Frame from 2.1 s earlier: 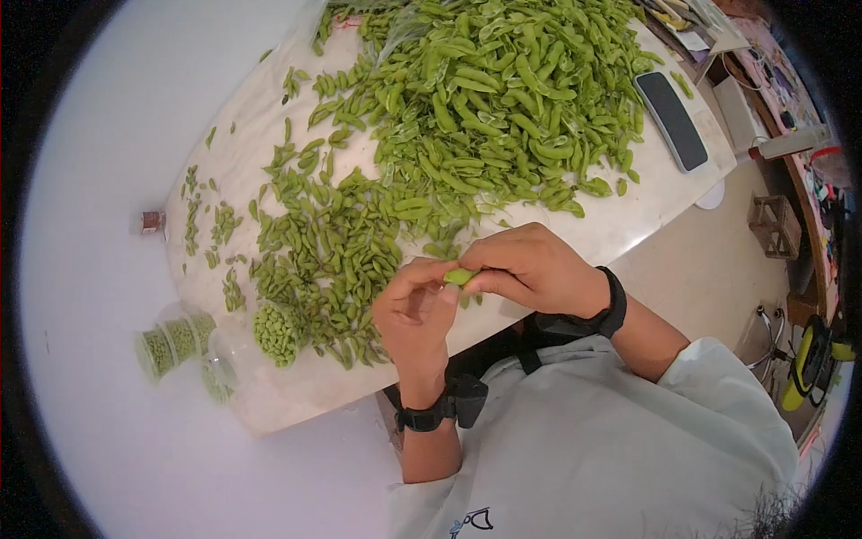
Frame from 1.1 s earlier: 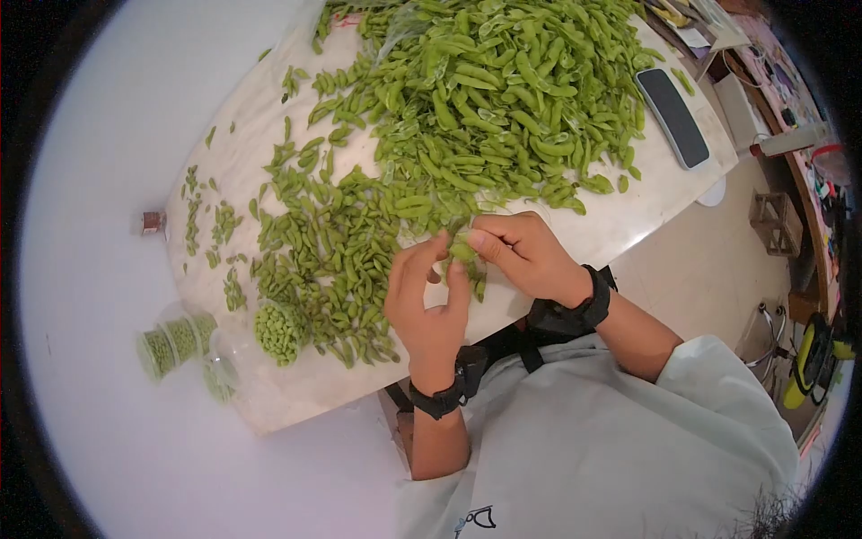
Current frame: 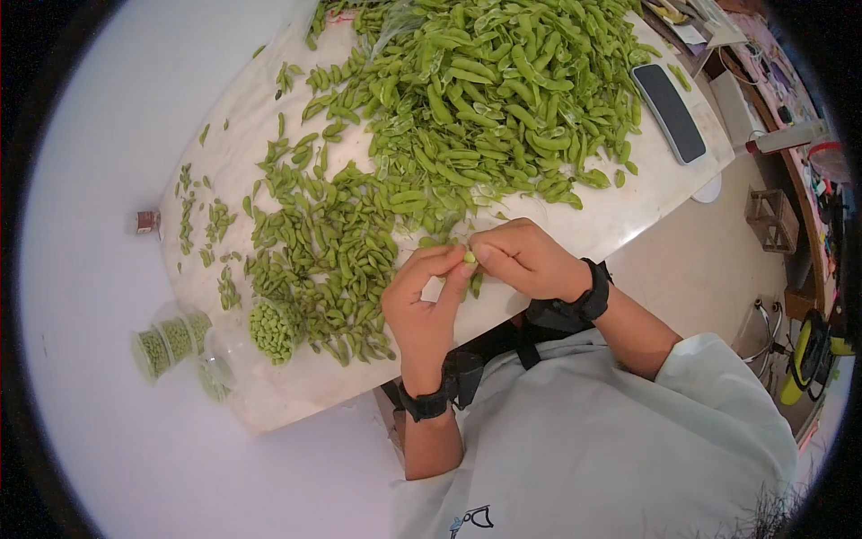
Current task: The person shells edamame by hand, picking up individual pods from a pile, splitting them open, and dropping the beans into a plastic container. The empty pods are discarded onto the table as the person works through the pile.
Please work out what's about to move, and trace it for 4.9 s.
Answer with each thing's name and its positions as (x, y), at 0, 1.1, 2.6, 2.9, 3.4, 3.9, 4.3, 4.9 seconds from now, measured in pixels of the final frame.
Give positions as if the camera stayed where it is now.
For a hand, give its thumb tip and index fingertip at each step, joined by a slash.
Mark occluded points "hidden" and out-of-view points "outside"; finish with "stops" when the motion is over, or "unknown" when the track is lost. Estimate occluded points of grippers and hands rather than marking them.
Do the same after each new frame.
green edamame pod: (470, 256) (476, 207) hidden hidden hidden hidden hidden hidden
left hand: (465, 265)/(459, 251) (445, 270)/(438, 257) (453, 302)/(444, 285) (455, 309)/(443, 284) (452, 287)/(444, 271) (445, 290)/(429, 278) (446, 293)/(429, 270) (408, 296)/(399, 298)
right hand: (477, 255)/(491, 261) (486, 204)/(502, 218) (520, 219)/(515, 211) (521, 219)/(514, 212) (524, 221)/(518, 214) (526, 225)/(516, 218) (524, 226)/(515, 218) (502, 248)/(499, 238)

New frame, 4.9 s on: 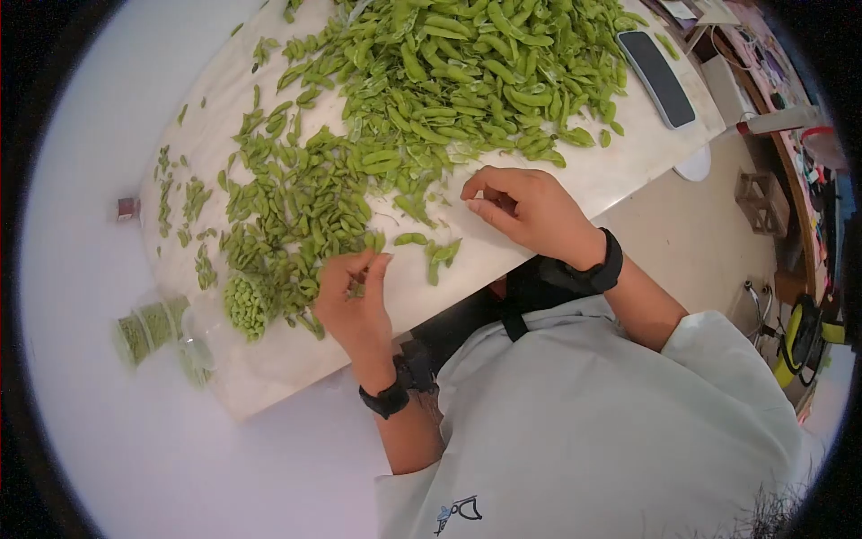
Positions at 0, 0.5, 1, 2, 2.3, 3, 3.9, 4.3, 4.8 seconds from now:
small green edamame pod: hidden (429, 247) (466, 284) (440, 239) (431, 222) hidden (421, 216) (426, 232) (422, 236)
left hand: (380, 258)/(371, 260) (433, 267)/(415, 247) (467, 295)/(458, 287) (424, 221)/(421, 202) (441, 238)/(422, 221) (406, 222)/(390, 207) (423, 231)/(410, 216) (414, 242)/(413, 225) (414, 246)/(412, 233)
right hand: (479, 203)/(476, 193) (440, 247)/(462, 243) (473, 288)/(496, 286) (434, 212)/(457, 216) (440, 226)/(476, 233) (406, 196)/(429, 223) (434, 222)/(425, 222) (439, 231)/(432, 237) (434, 233)/(437, 242)

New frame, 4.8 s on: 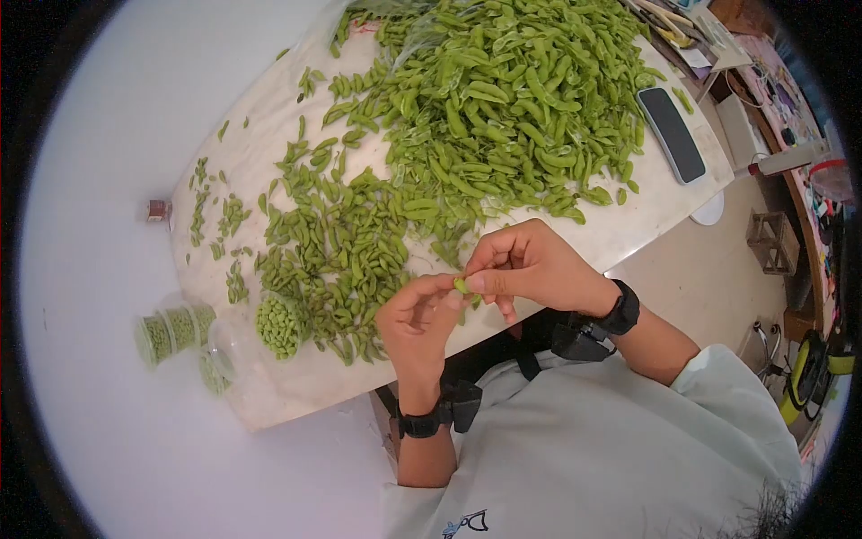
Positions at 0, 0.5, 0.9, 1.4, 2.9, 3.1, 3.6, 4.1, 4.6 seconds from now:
small green edamame pod: (462, 284) (445, 261) (436, 242) (399, 162) (413, 151) (412, 153) (409, 155) (408, 152) hidden
left hand: (453, 292)/(451, 280) (437, 268)/(436, 253) (428, 243)/(430, 242) (390, 170)/(401, 162) (418, 157)/(417, 156) (416, 160)/(415, 161) (409, 164)/(413, 162) (399, 165)/(401, 166) (427, 180)/(413, 178)
right hand: (474, 283)/(475, 291) (457, 260)/(459, 265) (447, 247)/(455, 247) (407, 154)/(414, 177) (420, 145)/(424, 165) (419, 149)/(423, 169) (418, 147)/(427, 160) (417, 152)/(424, 151) (431, 125)/(431, 118)

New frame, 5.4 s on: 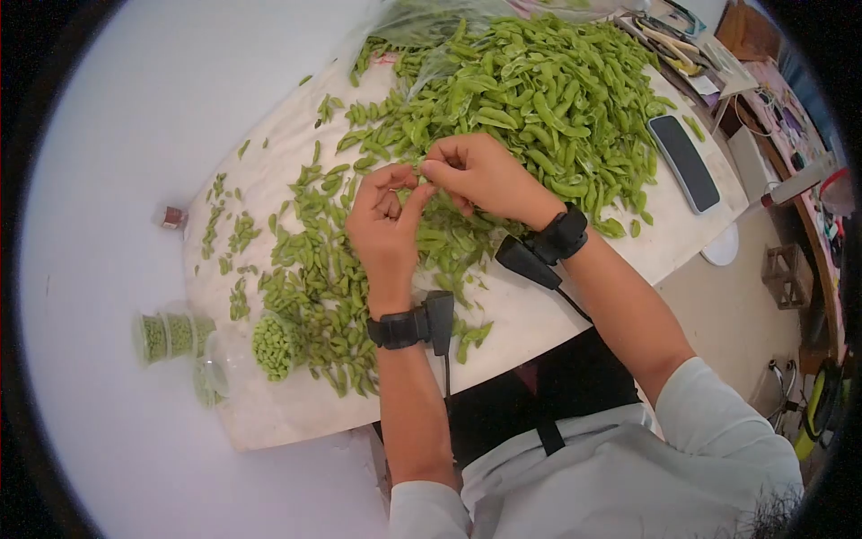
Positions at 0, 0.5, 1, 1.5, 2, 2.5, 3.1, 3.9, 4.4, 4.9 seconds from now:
small green edamame pod: (419, 172) (415, 170) (437, 131) (444, 132) (448, 133) (434, 152) hidden hidden hidden hidden
left hand: (423, 187)/(410, 171) (388, 178)/(383, 178) (244, 319)/(245, 311) (432, 314)/(431, 293) (450, 334)/(438, 315) (424, 346)/(415, 338) (433, 341)/(425, 331) (432, 320)/(424, 306) (428, 297)/(409, 283) (468, 355)/(458, 327)
right hand: (425, 170)/(441, 190) (427, 160)/(428, 183) (464, 118)/(431, 128) (465, 119)/(441, 132) (469, 117)/(449, 129) (450, 137)/(430, 151) (445, 142)/(423, 157) (426, 172)/(413, 189) (422, 281)/(433, 279) (414, 218)/(408, 223)

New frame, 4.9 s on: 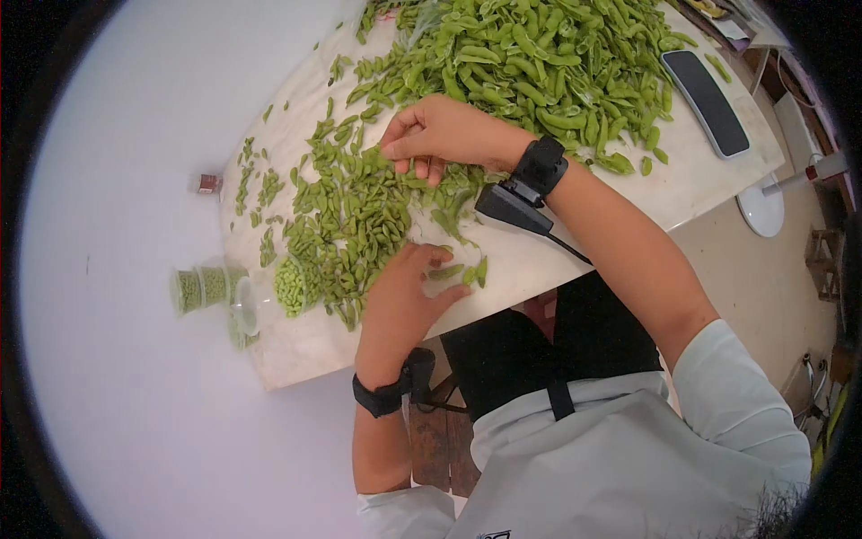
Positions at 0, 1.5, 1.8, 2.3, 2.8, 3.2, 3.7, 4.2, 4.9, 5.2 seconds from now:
green edamame pod: hidden hidden (357, 176) (394, 99) (396, 118) (399, 121) (398, 121) (396, 121) (363, 119) (376, 118)
left hand: (456, 290)/(446, 261) (412, 233)/(408, 217) (368, 184)/(367, 177) (392, 107)/(389, 101) (397, 122)/(392, 123) (399, 130)/(388, 124) (399, 144)/(390, 136) (403, 133)/(393, 132) (355, 124)/(359, 109) (370, 120)/(375, 110)
right hand: (389, 155)/(389, 161) (390, 125)/(389, 132) (391, 124)/(396, 133) (398, 94)/(411, 107) (394, 101)/(423, 119) (404, 112)/(438, 120) (392, 128)/(409, 137) (390, 106)/(408, 142) (404, 63)/(408, 99) (394, 101)/(399, 114)

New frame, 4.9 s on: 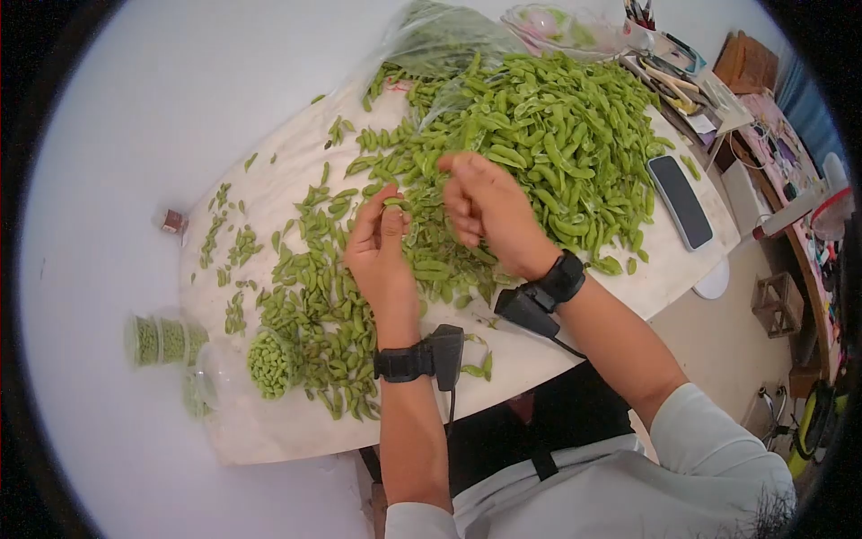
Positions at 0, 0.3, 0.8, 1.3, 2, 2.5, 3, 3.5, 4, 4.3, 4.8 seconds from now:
green edamame pod: (395, 202) (410, 205) (428, 210) (374, 207) (416, 204) (417, 209) (415, 213) (412, 215) (419, 215) (425, 218) (407, 216)
left hand: (387, 207)/(389, 190) (407, 207)/(408, 195) (431, 214)/(425, 210) (366, 209)/(371, 193) (408, 213)/(411, 185) (408, 218)/(415, 191) (410, 219)/(414, 196) (417, 221)/(416, 201) (421, 221)/(419, 198) (423, 224)/(420, 200) (405, 222)/(402, 199)
right hand: (461, 156)/(460, 196) (440, 193)/(436, 206) (433, 198)/(432, 207) (452, 175)/(448, 192) (434, 195)/(433, 220) (432, 196)/(432, 219) (430, 201)/(427, 223) (428, 202)/(432, 222) (431, 195)/(440, 220) (434, 192)/(443, 222) (428, 223)/(439, 212)

